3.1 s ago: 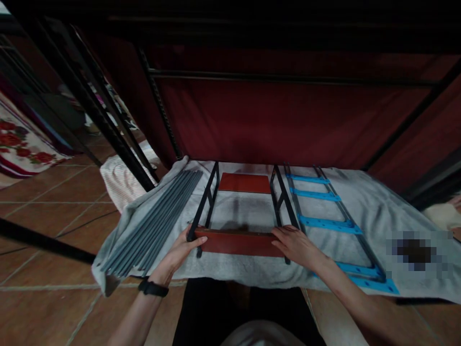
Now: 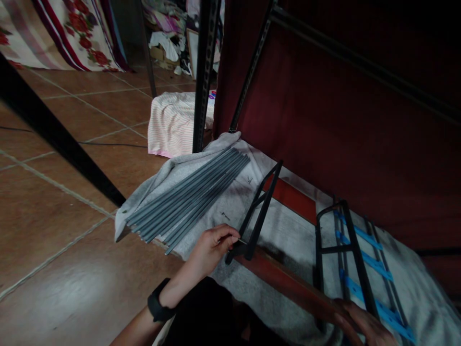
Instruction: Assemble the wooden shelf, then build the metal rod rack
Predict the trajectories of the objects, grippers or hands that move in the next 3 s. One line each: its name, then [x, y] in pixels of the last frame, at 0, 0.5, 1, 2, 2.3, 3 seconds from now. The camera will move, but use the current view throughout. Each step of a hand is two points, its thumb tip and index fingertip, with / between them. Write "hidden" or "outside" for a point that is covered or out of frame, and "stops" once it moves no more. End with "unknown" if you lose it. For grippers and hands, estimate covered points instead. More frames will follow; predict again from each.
reddish-brown wooden board: hidden hidden hidden [285, 283] [287, 283] [306, 297]
left hand: [238, 238]/[241, 243] [237, 239]/[241, 244] [239, 240]/[244, 245] [255, 257]/[256, 236] [251, 255]/[252, 231] [247, 252]/[249, 231]

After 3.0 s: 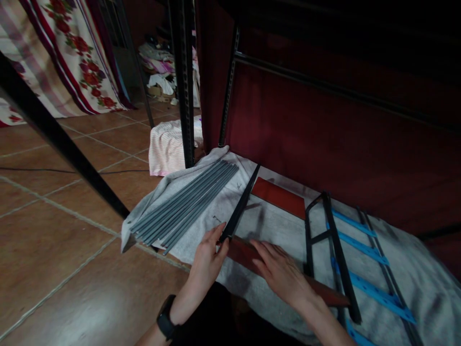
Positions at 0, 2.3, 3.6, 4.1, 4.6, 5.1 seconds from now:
reddish-brown wooden board: [277, 272] [271, 269] [286, 276] stops
left hand: [227, 240]/[228, 224] [225, 231]/[225, 233] [234, 232]/[232, 231] [229, 229]/[228, 233] [236, 233]/[230, 238] [229, 230]/[227, 238]
right hand: [257, 261]/[250, 244] [243, 249]/[236, 238] [261, 258]/[254, 248] stops

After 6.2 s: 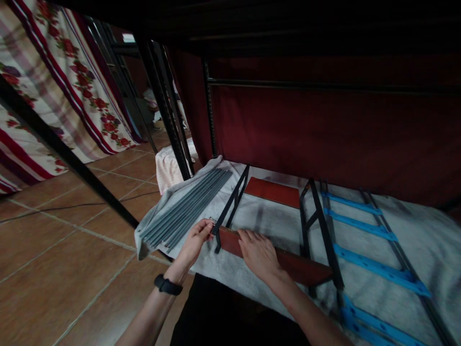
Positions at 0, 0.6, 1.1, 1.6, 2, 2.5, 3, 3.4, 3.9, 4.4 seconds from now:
small dark screw: [212, 219] [212, 219] [212, 219] [212, 219] [212, 219] [212, 219] [212, 219] [212, 219] [212, 219] [221, 228]
left hand: [215, 223]/[215, 226] [216, 218]/[213, 228] [216, 220]/[211, 230] [218, 220]/[213, 230] [217, 221]/[210, 231] [216, 223]/[213, 230] [216, 223]/[213, 230] [216, 222]/[212, 230] [214, 220]/[213, 231] [206, 218]/[213, 218]

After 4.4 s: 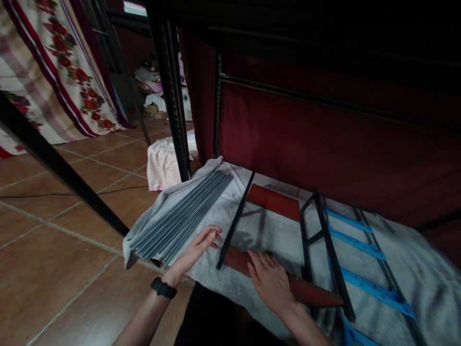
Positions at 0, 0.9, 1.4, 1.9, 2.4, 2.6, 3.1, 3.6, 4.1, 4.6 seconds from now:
reddish-brown wooden board: [277, 278] [287, 275] [295, 277] [299, 277] [310, 280] [313, 280] [304, 278] [295, 274] [295, 276] [299, 278]
small dark screw: [228, 244] [277, 290] [376, 315] [368, 307] [361, 299] [358, 297] [368, 302] hidden hidden hidden
left hand: [214, 234]/[220, 232] [274, 301]/[265, 302] [337, 300]/[339, 286] [340, 296]/[339, 289] [338, 295]/[344, 285] [338, 294]/[344, 284] [335, 292]/[332, 276] [335, 292]/[337, 287] [335, 293]/[333, 288] [337, 294]/[333, 290]
right hand: [252, 264]/[247, 254] [294, 311]/[278, 291] [382, 327]/[365, 306] [359, 312]/[341, 299] [364, 305]/[349, 297] [358, 304]/[346, 299] [364, 301]/[356, 295] [357, 299]/[353, 300] [359, 301]/[350, 299] [358, 300]/[347, 298]

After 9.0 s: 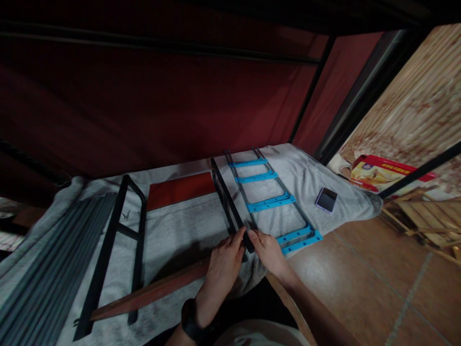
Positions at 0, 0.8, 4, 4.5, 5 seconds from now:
left hand: [239, 248]/[245, 229] [240, 248]/[245, 229] [81, 316]/[85, 317] unknown

